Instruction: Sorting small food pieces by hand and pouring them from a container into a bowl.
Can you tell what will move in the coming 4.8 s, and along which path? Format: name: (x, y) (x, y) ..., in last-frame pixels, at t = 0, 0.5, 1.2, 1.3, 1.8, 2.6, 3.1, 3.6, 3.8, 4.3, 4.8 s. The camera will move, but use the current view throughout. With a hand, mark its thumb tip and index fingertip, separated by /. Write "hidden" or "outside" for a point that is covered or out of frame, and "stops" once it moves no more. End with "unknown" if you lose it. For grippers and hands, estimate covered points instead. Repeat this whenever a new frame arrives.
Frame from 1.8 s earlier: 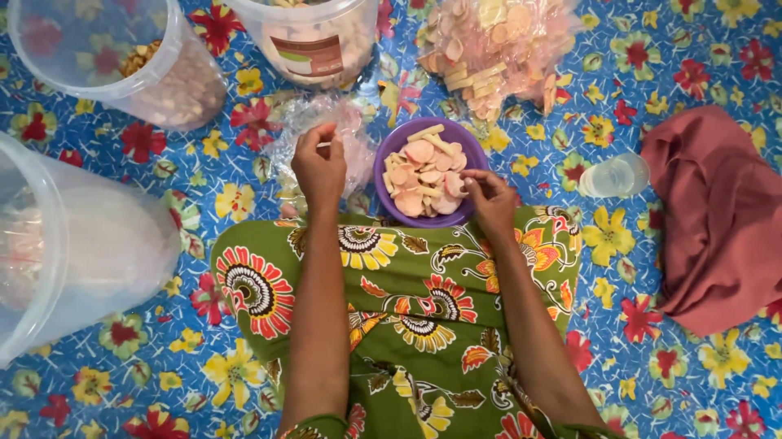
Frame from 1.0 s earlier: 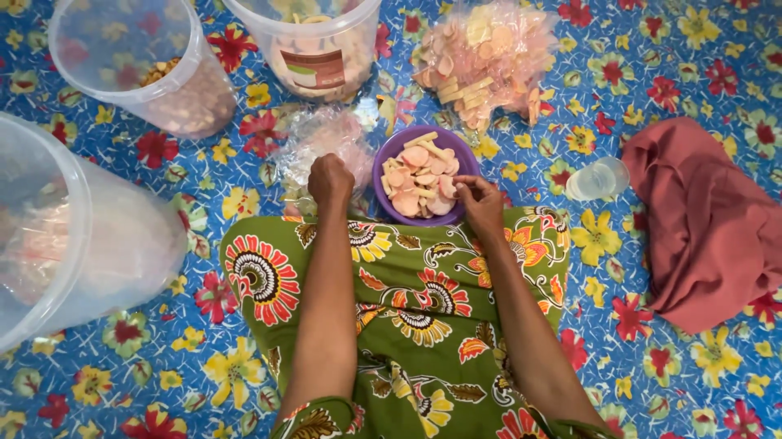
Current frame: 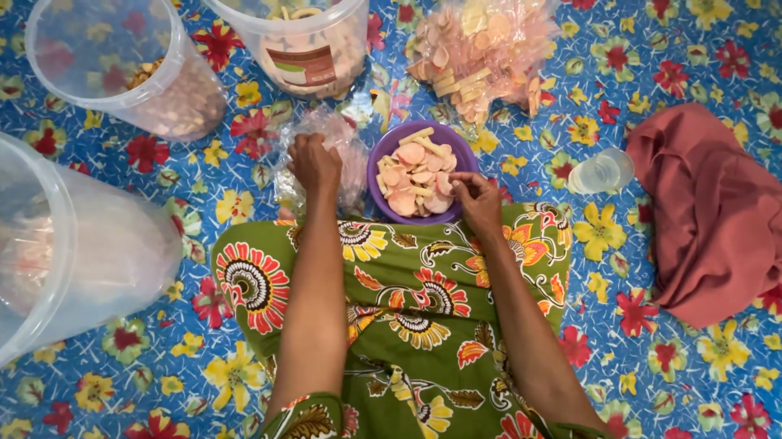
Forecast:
small clear plastic bag: hidden hidden hidden hidden hidden hidden (315, 133) (416, 197) (415, 194) (416, 187) (424, 201)
left hand: (333, 152)/(324, 142) (314, 146)/(320, 144) (337, 169)/(337, 171) (341, 171)/(337, 174) (336, 150)/(316, 148) (327, 157)/(306, 145) (312, 132)/(306, 130) (408, 202)/(403, 194) (402, 192)/(400, 188) (394, 189)/(389, 168) (424, 197)/(421, 189)
right hand: (453, 189)/(448, 181) (455, 186)/(451, 179) (453, 190)/(448, 182) (452, 190)/(448, 183) (453, 191)/(449, 183) (453, 190)/(449, 183) (454, 188)/(450, 180) (437, 198)/(434, 189) (433, 198)/(432, 194) (440, 195)/(441, 196) (429, 201)/(432, 201)

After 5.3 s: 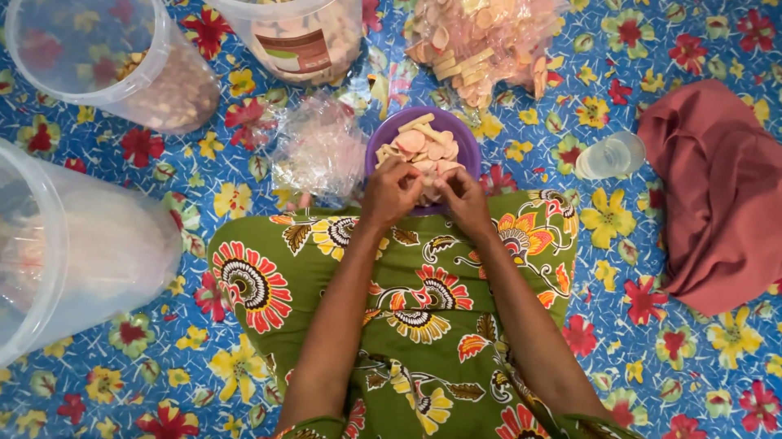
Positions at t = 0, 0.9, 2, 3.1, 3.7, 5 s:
small clear plastic bag: (426, 187) (426, 180) (417, 167) (428, 171) (426, 178) (432, 174)
left hand: (422, 181)/(420, 176) (413, 177)/(417, 163) (397, 164)/(387, 147) (415, 176)/(411, 156) (421, 186)/(421, 164) (426, 184)/(428, 159)
right hand: (435, 184)/(437, 183) (443, 192)/(436, 186) (441, 176)/(441, 166) (445, 172)/(454, 155) (439, 178)/(441, 165) (436, 180)/(449, 153)

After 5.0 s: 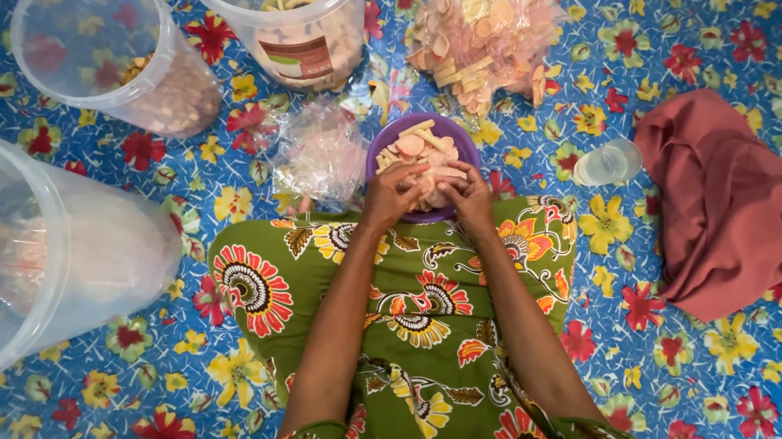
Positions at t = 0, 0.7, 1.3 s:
small clear plastic bag: (433, 179) (398, 164) (419, 172)
left hand: (427, 190)/(429, 165) (374, 155)/(365, 142) (400, 165)/(399, 151)
right hand: (436, 186)/(449, 160) (441, 171)/(430, 156) (446, 174)/(444, 168)

